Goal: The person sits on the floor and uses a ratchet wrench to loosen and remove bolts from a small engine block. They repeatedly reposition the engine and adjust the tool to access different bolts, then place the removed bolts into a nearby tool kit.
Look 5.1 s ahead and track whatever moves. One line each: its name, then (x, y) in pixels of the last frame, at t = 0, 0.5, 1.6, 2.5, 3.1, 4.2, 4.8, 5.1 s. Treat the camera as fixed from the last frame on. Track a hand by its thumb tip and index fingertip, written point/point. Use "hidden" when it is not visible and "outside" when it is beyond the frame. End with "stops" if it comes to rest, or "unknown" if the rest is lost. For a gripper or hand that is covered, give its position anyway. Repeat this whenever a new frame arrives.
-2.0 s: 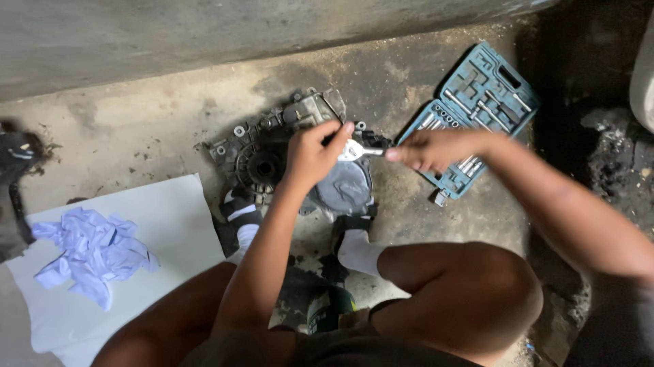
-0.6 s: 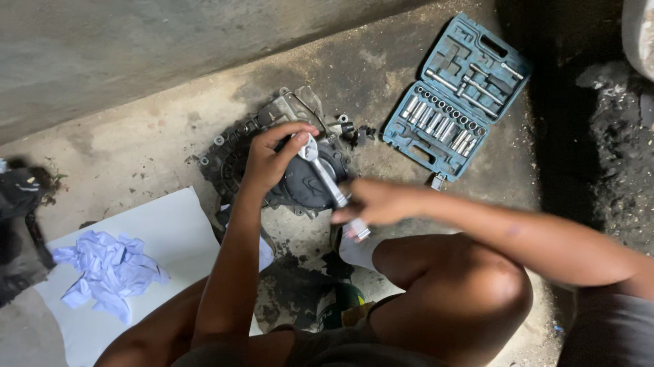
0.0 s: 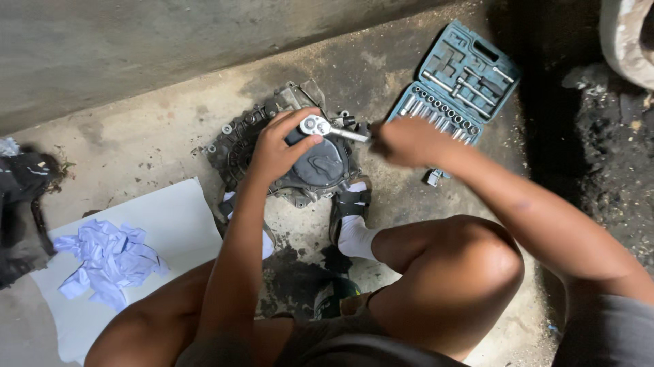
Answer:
chrome ratchet wrench: (353, 136) (355, 106) (341, 117) (330, 81) (327, 102) (333, 108) (335, 117) (327, 110)
left hand: (319, 139)/(315, 108) (324, 131)/(312, 114) (316, 113)/(315, 106) (295, 79)/(309, 73) (284, 100)/(299, 99) (281, 110)/(296, 106) (291, 103)/(307, 109) (281, 102)/(303, 109)
right hand: (376, 152)/(377, 145) (381, 102)/(378, 102) (352, 124)/(348, 105) (329, 98)/(328, 81) (332, 108)/(349, 104) (344, 112)/(352, 104) (340, 127)/(345, 119) (330, 98)/(350, 103)

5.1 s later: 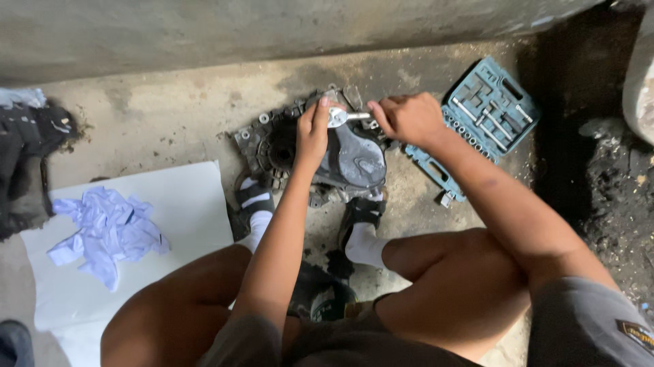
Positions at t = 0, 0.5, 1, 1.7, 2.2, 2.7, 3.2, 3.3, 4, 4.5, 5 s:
chrome ratchet wrench: (366, 116) (369, 119) (372, 121) (366, 97) (361, 112) (351, 100) (362, 118) (363, 136) (356, 82) (361, 110) (358, 115)
left hand: (323, 102)/(341, 111) (325, 108)/(342, 116) (328, 113)/(344, 119) (325, 88)/(333, 89) (317, 106)/(328, 110) (316, 118)/(326, 118) (325, 107)/(332, 109) (327, 100)/(334, 106) (325, 99)/(330, 101) (317, 99)/(332, 100) (325, 118)/(323, 103)
right hand: (372, 106)/(388, 113) (379, 107)/(397, 118) (383, 107)/(397, 117) (375, 81)/(397, 96) (371, 99)/(391, 109) (349, 77)/(371, 77) (364, 110)/(380, 119) (367, 136)/(382, 131) (371, 82)/(358, 71) (379, 116)/(370, 105) (376, 127)/(369, 116)

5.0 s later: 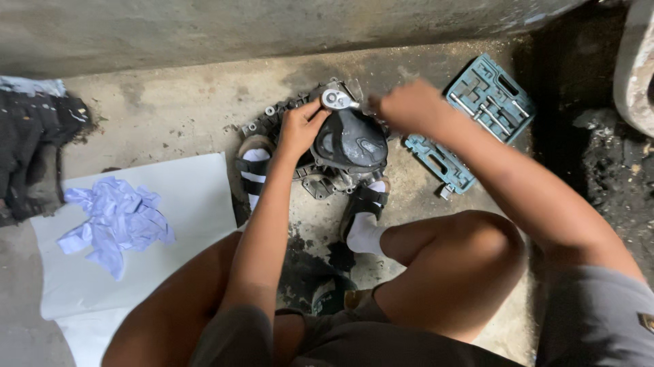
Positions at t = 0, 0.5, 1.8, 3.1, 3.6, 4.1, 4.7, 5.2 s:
chrome ratchet wrench: (360, 106) (345, 66) (356, 115) (357, 71) (329, 129) (298, 141) (296, 119) (279, 109)
left hand: (328, 110)/(326, 95) (329, 111)/(327, 95) (329, 105)/(329, 93) (334, 105)/(328, 90) (314, 98)/(318, 107) (289, 150)/(283, 161) (288, 123)/(273, 129) (292, 113)/(273, 107)
right hand: (377, 117)/(370, 107) (359, 60)/(344, 56) (367, 133)/(369, 123) (371, 73)/(349, 61) (322, 144)/(333, 133) (316, 124)/(321, 111) (321, 110)/(326, 102) (306, 95)/(320, 100)

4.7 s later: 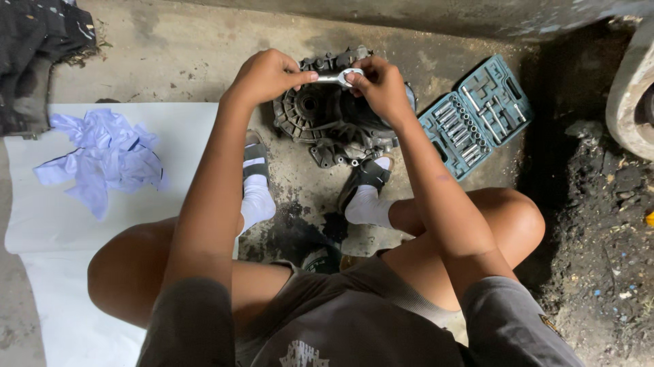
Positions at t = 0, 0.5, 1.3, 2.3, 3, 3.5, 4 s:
chrome ratchet wrench: (321, 79) (306, 65) (305, 72) (297, 73) (297, 104) (297, 87) (300, 67)
left hand: (315, 79)/(296, 85) (320, 71)/(299, 63) (312, 73)/(282, 69) (320, 81)/(277, 74) (313, 106)/(281, 117) (298, 86)/(285, 89) (307, 55)/(280, 52)
right hand: (348, 74)/(353, 67) (337, 55)/(346, 65) (313, 40)/(335, 70) (306, 47)/(329, 67) (301, 73)/(325, 80) (304, 45)/(326, 67) (323, 36)/(335, 61)

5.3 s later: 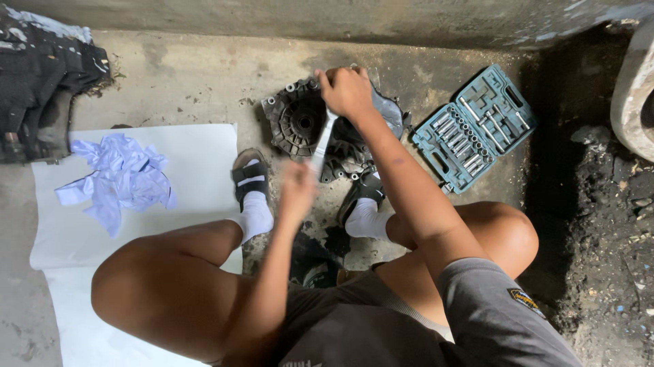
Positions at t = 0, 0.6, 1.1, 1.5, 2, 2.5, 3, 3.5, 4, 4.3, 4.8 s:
chrome ratchet wrench: (322, 146) (293, 102) (290, 100) (304, 134) (299, 67) (320, 131) (305, 131) (306, 120) (307, 102) (305, 102) (293, 118)
left hand: (310, 155)/(307, 168) (281, 98)/(271, 103) (271, 91)/(264, 102) (287, 146)/(283, 147) (281, 37)/(277, 33) (313, 144)/(314, 145) (291, 130)/(284, 131) (294, 115)/(286, 116) (307, 92)/(292, 87) (304, 93)/(287, 87) (295, 114)/(278, 112)
right hand: (314, 68)/(326, 86) (335, 114)/(336, 85) (340, 113)/(336, 86) (344, 117)/(329, 93) (328, 113)/(339, 87) (346, 104)/(325, 90) (344, 142)/(338, 118) (341, 138)/(343, 115) (336, 132)/(348, 120) (334, 132)/(343, 120) (306, 99)/(320, 112)

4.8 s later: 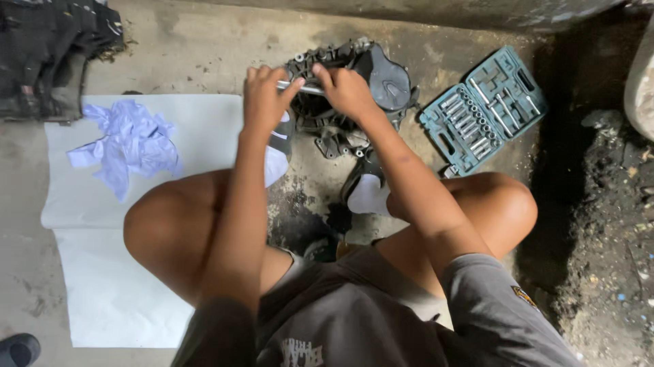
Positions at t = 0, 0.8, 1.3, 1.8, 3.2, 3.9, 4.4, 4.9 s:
chrome ratchet wrench: (300, 88) (304, 93) (298, 95) (298, 103) (307, 102) (311, 78) (327, 121) (309, 75)
left hand: (302, 83)/(286, 81) (311, 100)/(280, 88) (313, 106)/(278, 93) (315, 109)/(277, 106) (304, 92)/(285, 118) (300, 84)/(292, 69) (328, 133)/(316, 138) (301, 78)/(297, 63)
right hand: (313, 67)/(327, 83) (337, 119)/(356, 93) (319, 96)/(332, 94) (325, 110)/(334, 105) (328, 110)/(332, 98) (342, 106)/(345, 76) (356, 102)/(342, 82) (344, 107)/(349, 88)

